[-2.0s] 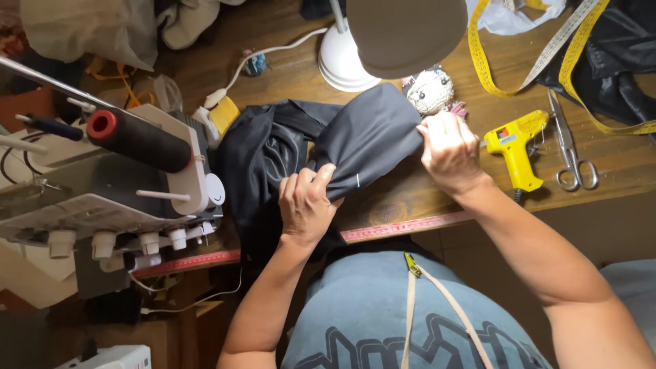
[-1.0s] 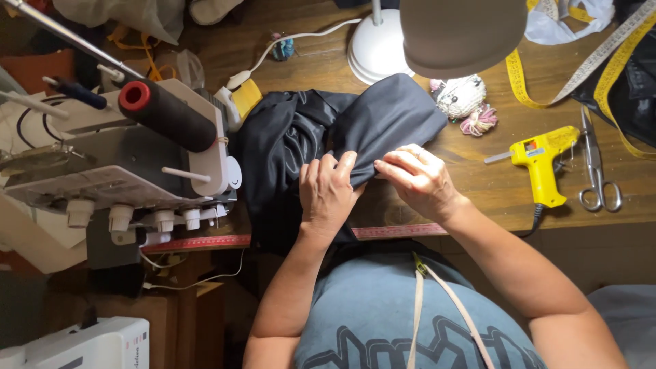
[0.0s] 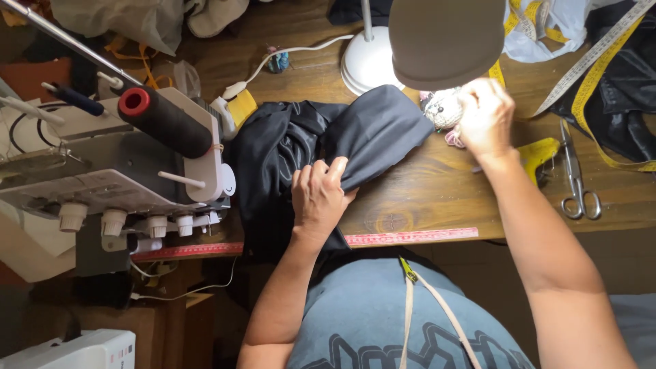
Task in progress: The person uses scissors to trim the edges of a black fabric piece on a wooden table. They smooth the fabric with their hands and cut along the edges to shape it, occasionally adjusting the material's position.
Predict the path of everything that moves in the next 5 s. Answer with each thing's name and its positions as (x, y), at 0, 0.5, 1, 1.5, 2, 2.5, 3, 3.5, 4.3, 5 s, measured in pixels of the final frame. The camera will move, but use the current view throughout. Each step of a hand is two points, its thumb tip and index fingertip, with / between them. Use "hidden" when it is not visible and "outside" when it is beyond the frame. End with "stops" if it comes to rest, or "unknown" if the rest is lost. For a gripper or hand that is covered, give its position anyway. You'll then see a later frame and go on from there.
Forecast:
black fabric piece: (377, 131) (410, 188) (419, 162) (403, 164) (390, 164) (385, 165) (379, 165) (381, 165) (393, 153) (390, 146)
shoe with shiny black fabric cover: (305, 149) (371, 166) (354, 188) (345, 174) (332, 168) (306, 165) (296, 168) (302, 161) (334, 213) (344, 191)
crocheted pincushion: (443, 108) (443, 108) (443, 108) (443, 108) (443, 108) (443, 108) (443, 108) (436, 116) (441, 105) (463, 91)
left hand: (357, 189)/(342, 163) (371, 208)/(355, 179) (350, 192)/(358, 203) (364, 238)/(354, 204) (371, 252)/(356, 195) (363, 245)/(348, 193) (348, 220)/(337, 177) (343, 216)/(331, 178) (360, 138)/(359, 80) (368, 258)/(331, 179)
right hand: (466, 89)/(466, 98) (462, 125)/(461, 111) (380, 189)/(382, 171) (386, 223)/(372, 200) (355, 229)/(352, 225) (463, 119)/(465, 120) (460, 76)/(463, 81) (447, 91)/(453, 98) (432, 122)/(441, 78) (437, 144)/(421, 139)

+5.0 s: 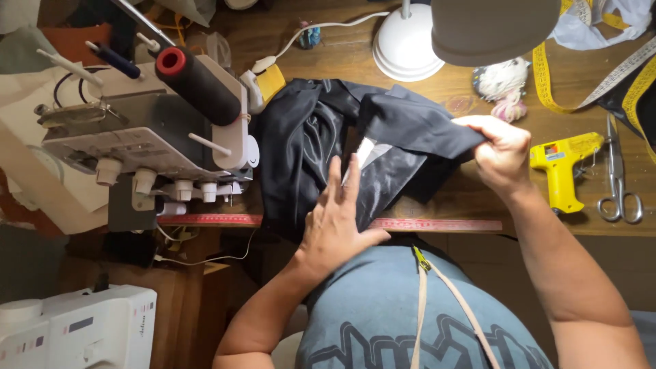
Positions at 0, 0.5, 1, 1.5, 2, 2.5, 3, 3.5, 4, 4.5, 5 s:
black fabric piece: (420, 128) (560, 144) (516, 229) (474, 237) (469, 245) (464, 253) (523, 270) (520, 292) (517, 308) outside (607, 182)
shoe with shiny black fabric cover: (369, 169) (350, 160) (336, 126) stops
yellow glue gun: (561, 162) (561, 162) (561, 162) (561, 162) (561, 162) (561, 162) (567, 162) (444, 165) stops
metal scissors: (616, 172) (616, 172) (616, 172) (616, 172) (616, 172) (616, 172) (616, 172) (616, 172) outside outside outside
left hand: (387, 239)/(357, 156) (318, 198)/(314, 159) (408, 205)/(388, 130) (444, 245)/(441, 224) unknown
right hand: (470, 130)/(454, 123) (649, 61)/(644, 53) (544, 199)/(541, 194) outside outside outside (509, 197)/(531, 201) (452, 191)/(475, 180) outside outside outside

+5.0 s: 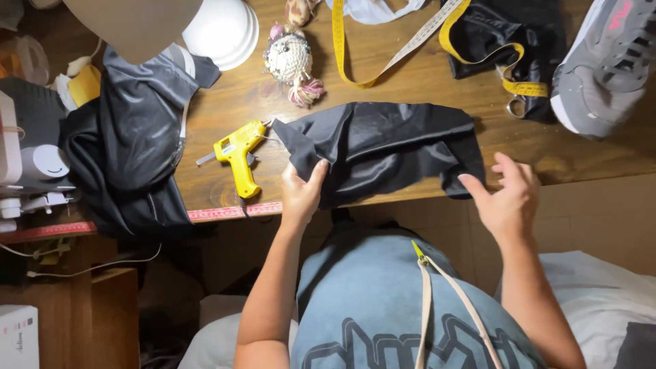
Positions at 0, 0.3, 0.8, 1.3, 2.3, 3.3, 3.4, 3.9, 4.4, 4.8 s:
black fabric piece: (384, 149) (395, 160) (401, 151) (398, 151) (415, 134) (423, 146) (422, 147) (413, 146) (390, 141) (387, 138)
left hand: (323, 160)/(317, 152) (315, 173)/(287, 154) (299, 181)/(278, 163) (289, 159)/(287, 162) (349, 177)/(353, 161) (370, 124)/(343, 104) (365, 112)/(346, 103) (340, 103)/(330, 103) (309, 114)/(312, 97) (353, 158)/(345, 131)
right hand: (467, 178)/(493, 158) (511, 162)/(523, 152) (472, 167)/(485, 153) (386, 164)/(393, 125) (477, 109)/(478, 83) (481, 140)/(504, 125) (481, 133)/(501, 123) (475, 120)/(479, 109) (447, 134)/(467, 99) (457, 158)/(469, 122)

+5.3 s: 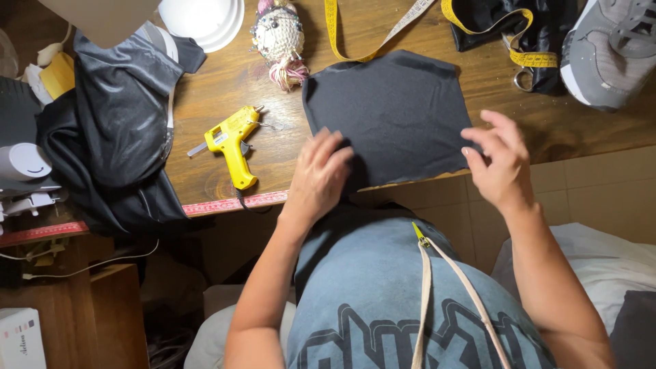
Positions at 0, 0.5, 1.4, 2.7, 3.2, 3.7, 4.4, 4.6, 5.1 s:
black fabric piece: (387, 121) (393, 143) (385, 135) (388, 122) (391, 118) (384, 115) (389, 114) (377, 113) (355, 99)
crocheted pincushion: (278, 35) (278, 35) (278, 35) (278, 35) (278, 35) (246, 2) (259, 24) stops
yellow measuring tape: (408, 18) (408, 18) (408, 18) outside (475, 35) stops
left hand: (349, 174)/(352, 152) (336, 196)/(350, 191) (331, 75)/(317, 80) (387, 141)/(358, 90) (343, 88)/(339, 58) (279, 58)/(276, 39) (361, 159)/(342, 141) (347, 156)/(331, 134) (340, 152)/(327, 128)
right hand: (466, 148)/(463, 133) (481, 172)/(465, 176) (461, 94)/(468, 109) (440, 7)/(440, 13) (390, 102)/(392, 61) (388, 94)/(389, 61) (427, 45)/(438, 36) (424, 43)/(426, 41) (411, 62)/(416, 46)

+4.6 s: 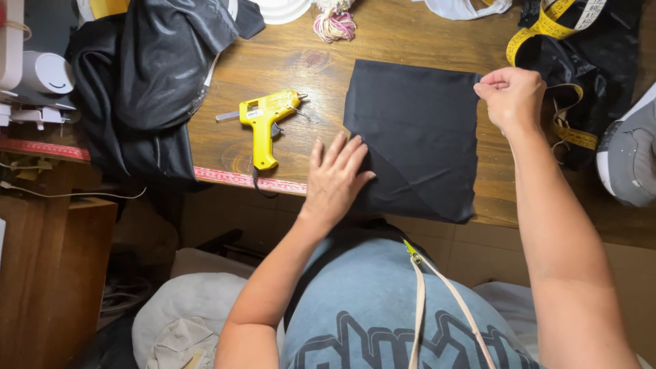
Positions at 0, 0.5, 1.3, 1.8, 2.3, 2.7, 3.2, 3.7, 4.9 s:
black fabric piece: (413, 138) (400, 120) (400, 121) (399, 123) (400, 124) (400, 124) (400, 124) (400, 124) (393, 122)
metal scissors: (561, 147) (561, 147) (561, 147) (561, 147) (566, 139) (534, 160) (523, 208) (448, 272) (436, 258)
left hand: (373, 171)/(365, 145) (367, 164)/(363, 138) (389, 164)/(386, 128) (396, 175)/(386, 133) (418, 219)/(443, 196) (410, 207)/(443, 198) (417, 210)/(431, 194) (416, 210)/(424, 187) (428, 199)/(423, 195)
right hand: (478, 86)/(481, 84) (463, 101)/(473, 87) (440, 197)/(442, 195) (437, 214)/(440, 209) (560, 148)/(563, 142) (533, 184)/(540, 180) (509, 248)/(523, 224) (454, 303)/(433, 290) (434, 288)/(419, 279)

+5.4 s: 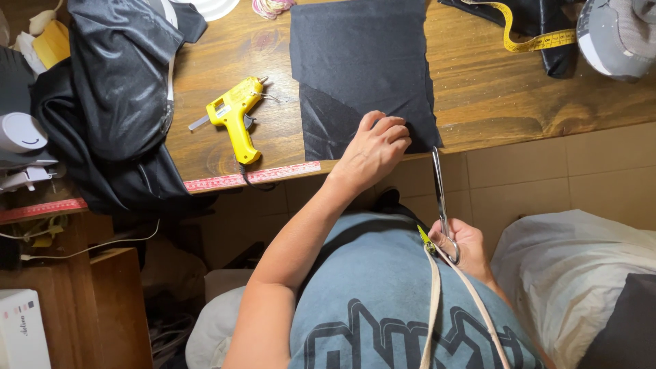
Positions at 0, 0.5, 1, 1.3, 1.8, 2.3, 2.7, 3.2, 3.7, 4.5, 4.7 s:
metal scissors: (442, 203) (441, 203) (443, 204) (446, 204) (439, 184) (443, 186) (444, 187) (442, 170) (441, 177) (438, 161) (435, 145)
left hand: (408, 144)/(406, 144) (422, 147)/(420, 149) (420, 146)/(415, 148) (419, 150)/(414, 149) (423, 152)/(418, 145) (428, 152)/(429, 139) (428, 153)/(429, 137) (427, 152)/(424, 133) (426, 148)/(422, 139) stops
right hand: (429, 232)/(433, 232) (428, 231)/(432, 233) (431, 230)/(432, 232) (438, 229)/(433, 228) (427, 209)/(427, 209) (432, 211)/(434, 218) (438, 210)/(433, 215) (431, 193)/(433, 196) (432, 197)/(435, 205) (427, 178)/(433, 189) (426, 166)/(432, 179)

